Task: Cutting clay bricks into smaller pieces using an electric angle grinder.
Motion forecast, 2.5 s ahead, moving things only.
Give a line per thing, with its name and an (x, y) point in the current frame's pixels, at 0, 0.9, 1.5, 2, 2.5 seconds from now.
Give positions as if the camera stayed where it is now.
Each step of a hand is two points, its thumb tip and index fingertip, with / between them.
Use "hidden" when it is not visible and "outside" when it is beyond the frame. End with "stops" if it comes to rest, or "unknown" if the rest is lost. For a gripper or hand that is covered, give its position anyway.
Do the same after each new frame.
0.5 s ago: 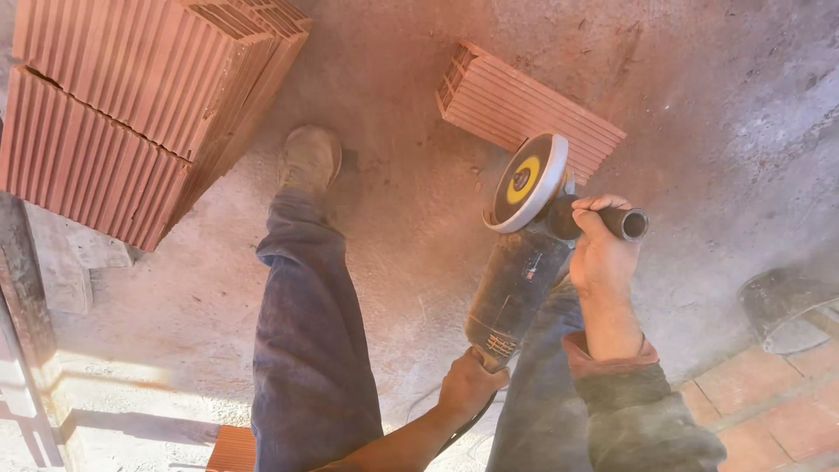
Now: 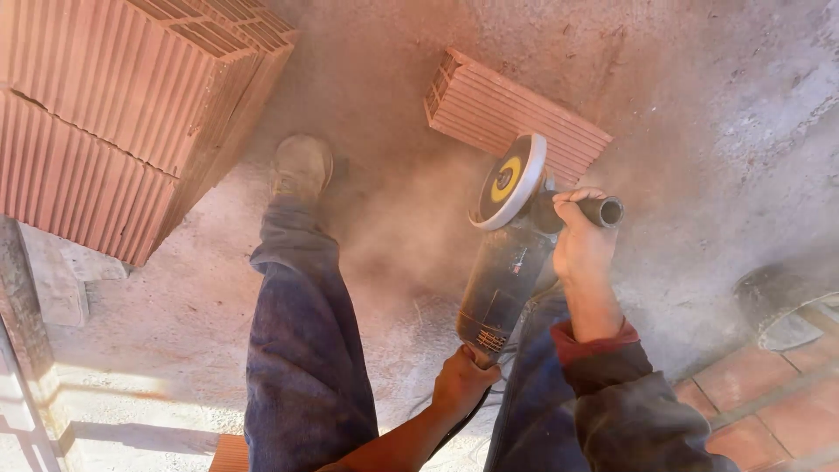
dark angle grinder with silver guard: (513, 253) (532, 225) (543, 208) (542, 216) (506, 262)
left hand: (497, 371)/(479, 363) (517, 357)/(495, 352) (531, 345)/(509, 337) (534, 352)/(512, 346) (505, 381)/(484, 374)
right hand: (561, 204)/(580, 197) (585, 162)/(604, 158) (601, 139)/(622, 132) (597, 142)/(615, 136) (545, 203)/(559, 198)

